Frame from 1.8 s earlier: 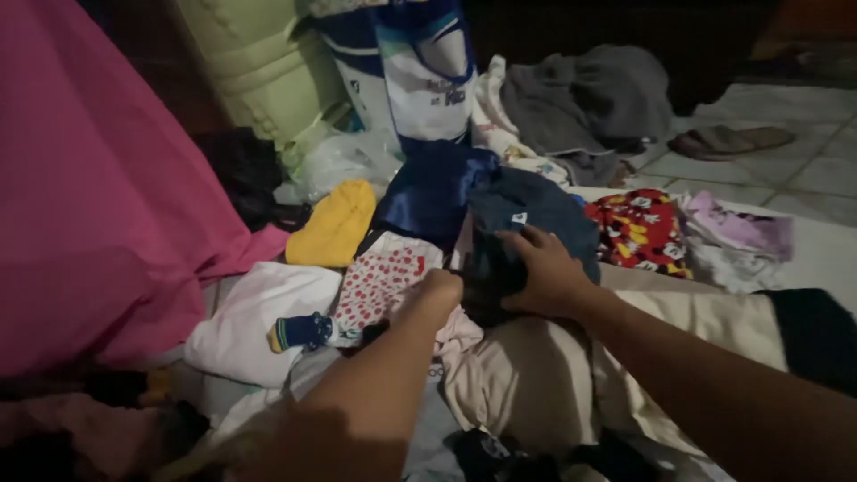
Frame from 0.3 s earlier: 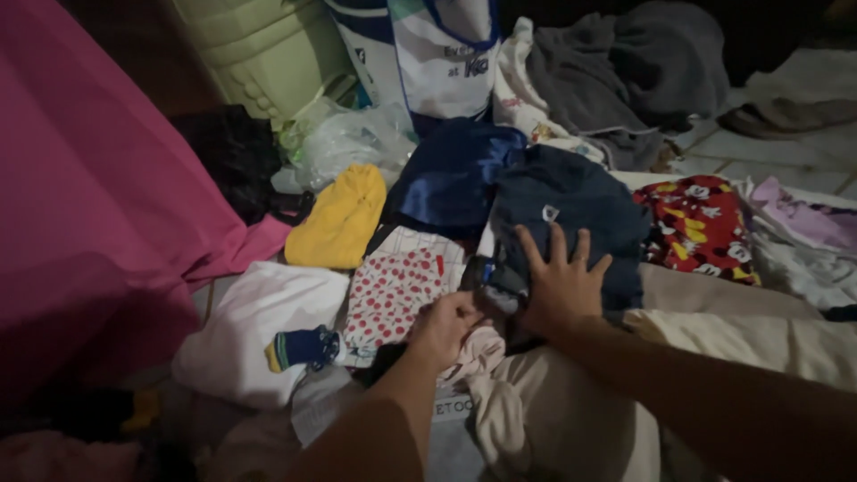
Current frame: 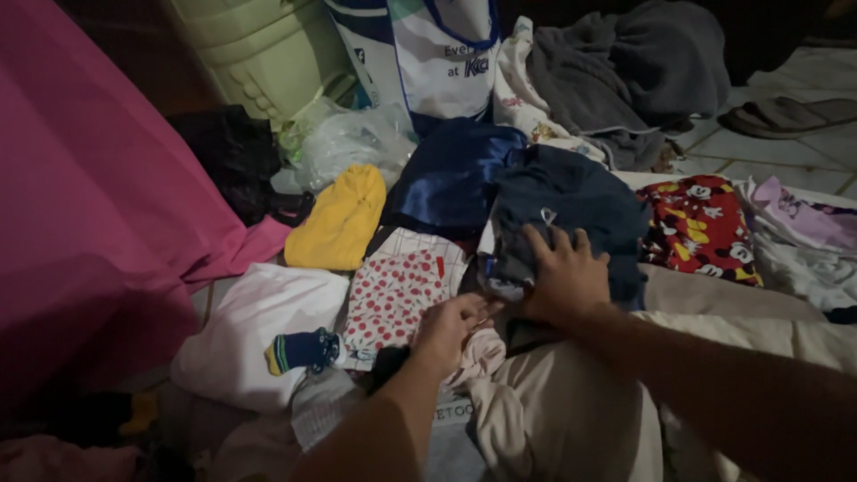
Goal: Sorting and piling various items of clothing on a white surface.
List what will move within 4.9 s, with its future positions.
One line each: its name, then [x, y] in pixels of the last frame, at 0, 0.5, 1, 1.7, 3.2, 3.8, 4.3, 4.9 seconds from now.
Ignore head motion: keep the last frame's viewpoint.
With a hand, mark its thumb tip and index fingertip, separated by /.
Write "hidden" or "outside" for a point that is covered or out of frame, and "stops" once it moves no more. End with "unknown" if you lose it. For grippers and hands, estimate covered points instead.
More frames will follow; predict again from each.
stack of clothes with navy shirt on top: [565, 230] [568, 216] [609, 157] [597, 90] [443, 161] [444, 172] stops
folded tan and mustard garments: [723, 297] [723, 297] [723, 297] [723, 297] [723, 297] [723, 297] [723, 297] [706, 298]
light pink underwear bundle: [479, 353] [463, 365] stops
left hand: [472, 305]/[487, 296] [482, 320]/[490, 285] [472, 326]/[444, 290] [453, 322]/[442, 295] [405, 309]/[410, 272] [474, 327]/[451, 300] [488, 338]/[470, 300] [486, 339]/[468, 302]
right hand: [515, 305]/[530, 224] [555, 202]/[584, 151] [590, 144]/[648, 98] [560, 38]/outside [423, 241]/[392, 167] [607, 240]/[601, 225] [671, 280]/[657, 251] [641, 251]/[635, 226]

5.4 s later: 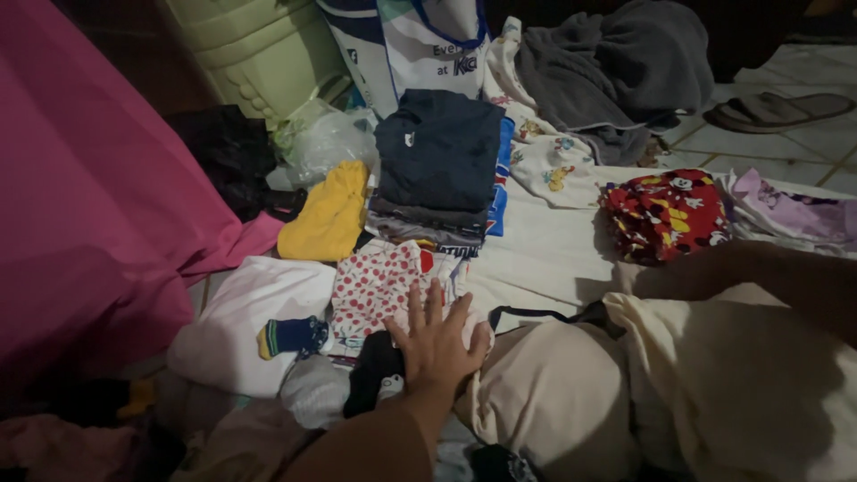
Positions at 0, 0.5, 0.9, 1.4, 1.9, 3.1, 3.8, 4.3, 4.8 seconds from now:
folded tan and mustard garments: [690, 281] [655, 201] [564, 188] [547, 213] [541, 214] [570, 255] stops
stack of clothes with cream garment on top: [737, 382] [737, 382] [737, 382] [737, 382] [737, 382] [737, 382] [732, 399] [708, 388] [724, 403]
left hand: [483, 328]/[465, 294] [484, 327]/[467, 294] [483, 326]/[464, 292] [484, 324]/[468, 294] [479, 325]/[461, 295] [619, 354]/[611, 330] [676, 425]/[635, 349] [655, 408]/[613, 327] [657, 420]/[625, 336]
right hand: [652, 277]/[651, 241] [645, 260]/[654, 217] [542, 222]/[556, 181] [505, 271]/[502, 234] [524, 255]/[519, 216] [711, 339]/[715, 299] [741, 375]/[721, 385] [721, 369]/[775, 377] [758, 426]/[731, 374]

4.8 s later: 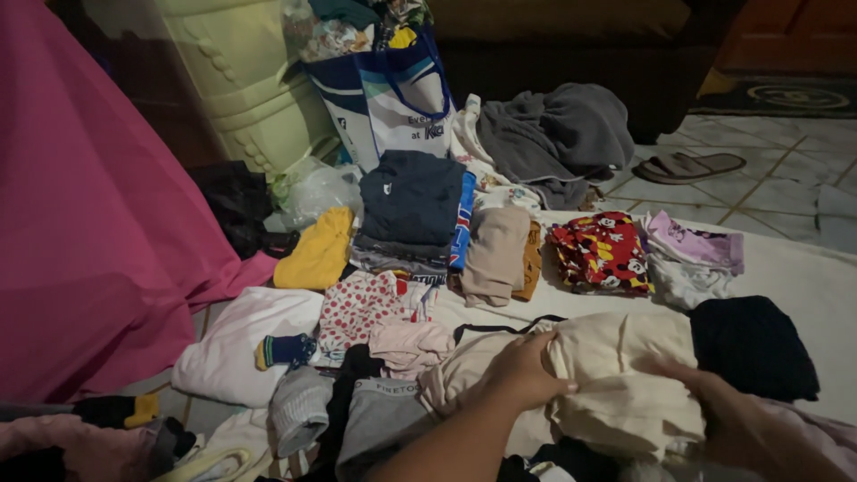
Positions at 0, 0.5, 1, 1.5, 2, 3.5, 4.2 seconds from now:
stack of clothes with cream garment on top: [627, 379] [622, 376] [646, 249] [523, 191] [497, 202] [493, 210] [493, 210]
left hand: [574, 392]/[552, 332] [578, 367]/[552, 321] [540, 354]/[535, 329] [547, 383]/[541, 339] [548, 380]/[538, 344] [538, 370]/[534, 336] [536, 367]/[531, 335]
right hand: [649, 392]/[635, 360] [665, 429]/[656, 373] [694, 277]/[678, 269] [549, 178]/[542, 191] [521, 197]/[520, 185] [591, 246]/[598, 225] [599, 278]/[604, 252]

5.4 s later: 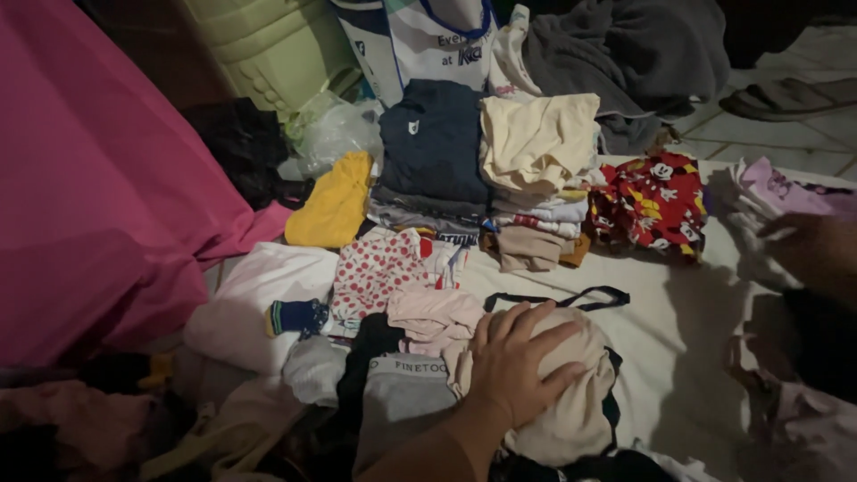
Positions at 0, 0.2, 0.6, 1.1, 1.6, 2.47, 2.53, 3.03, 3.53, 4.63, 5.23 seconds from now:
folded black garment: [820, 341] [820, 341] [787, 318] [754, 295] [740, 297] stops
bundle of beige and black garments: [540, 379] [540, 379] [540, 379] [540, 379] [540, 379] [546, 375] [550, 357] [690, 156] [644, 187] [671, 208] [671, 208]
left hand: [583, 371]/[578, 328] [584, 368]/[580, 324] [580, 365]/[578, 321] [583, 365]/[580, 321] [590, 370]/[577, 314] [463, 354]/[451, 314] [462, 355]/[451, 314] [480, 359]/[458, 306] [482, 354]/[461, 301] [488, 377]/[472, 331] [563, 474]/[517, 449]

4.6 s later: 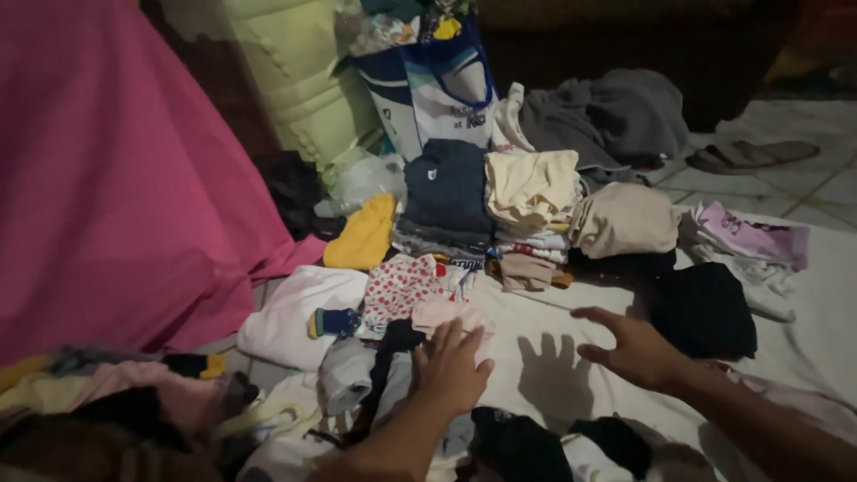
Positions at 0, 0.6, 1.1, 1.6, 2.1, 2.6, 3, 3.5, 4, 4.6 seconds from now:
stack of underwear with gray pair on top: [398, 384] [398, 384] [398, 384] [435, 413] [434, 416] [445, 412] [472, 377] [569, 292] [557, 312] [556, 312]
light pink underwear bundle: [451, 320] [451, 320] [451, 320] [451, 320] [451, 320] [451, 320] [451, 320] [457, 324] [454, 333] [467, 305]
pile of black and white socks: [569, 447] [566, 479] outside outside [536, 473] stops
left hand: [491, 365]/[478, 330] [553, 441]/[516, 433] [503, 451]/[502, 432] [467, 400]/[448, 347] [437, 417]/[401, 410] [455, 406]/[426, 413] [467, 362]/[481, 377] [498, 275]/[495, 288] [466, 320]/[419, 346] [460, 305]/[461, 309]
right hand: [582, 350]/[577, 314] outside/[587, 441] [576, 465]/[570, 452] [564, 464]/[563, 478] [522, 422]/[533, 410] [468, 407]/[464, 420] [503, 365]/[492, 378] [582, 290]/[556, 296] [561, 336]/[544, 282] [552, 277]/[548, 255]

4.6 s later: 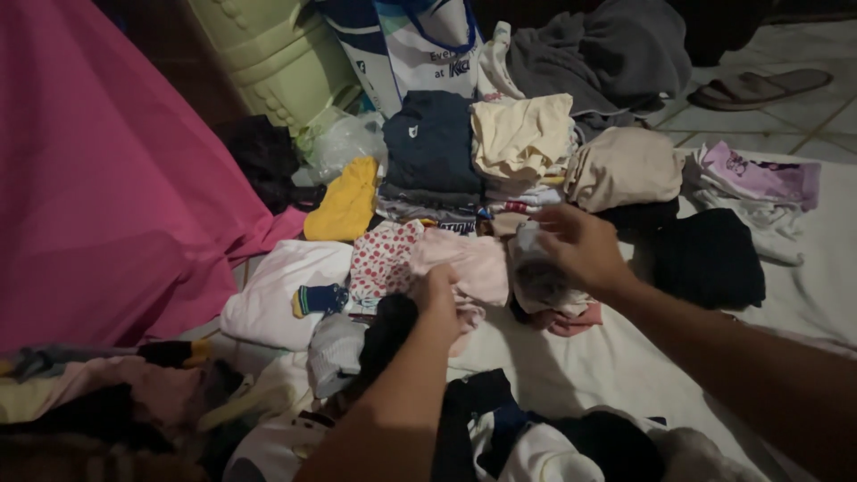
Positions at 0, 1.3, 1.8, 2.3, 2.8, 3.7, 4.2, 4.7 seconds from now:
light pink underwear bundle: [459, 272] [486, 287] [451, 299] [427, 313] [430, 309] [496, 324] [535, 311] [503, 300]
left hand: [452, 273]/[453, 277] [486, 305]/[461, 301] [445, 288]/[436, 290] [409, 290]/[424, 306] [440, 283]/[434, 287] [404, 262]/[449, 269] [467, 265]/[466, 278] [465, 264]/[501, 258]
right hand: [547, 238]/[543, 214] [492, 268]/[489, 277] [475, 311]/[465, 290] [448, 324]/[474, 304] [460, 305]/[455, 312] [525, 297]/[505, 292] [551, 274]/[526, 276] [518, 266]/[529, 240]

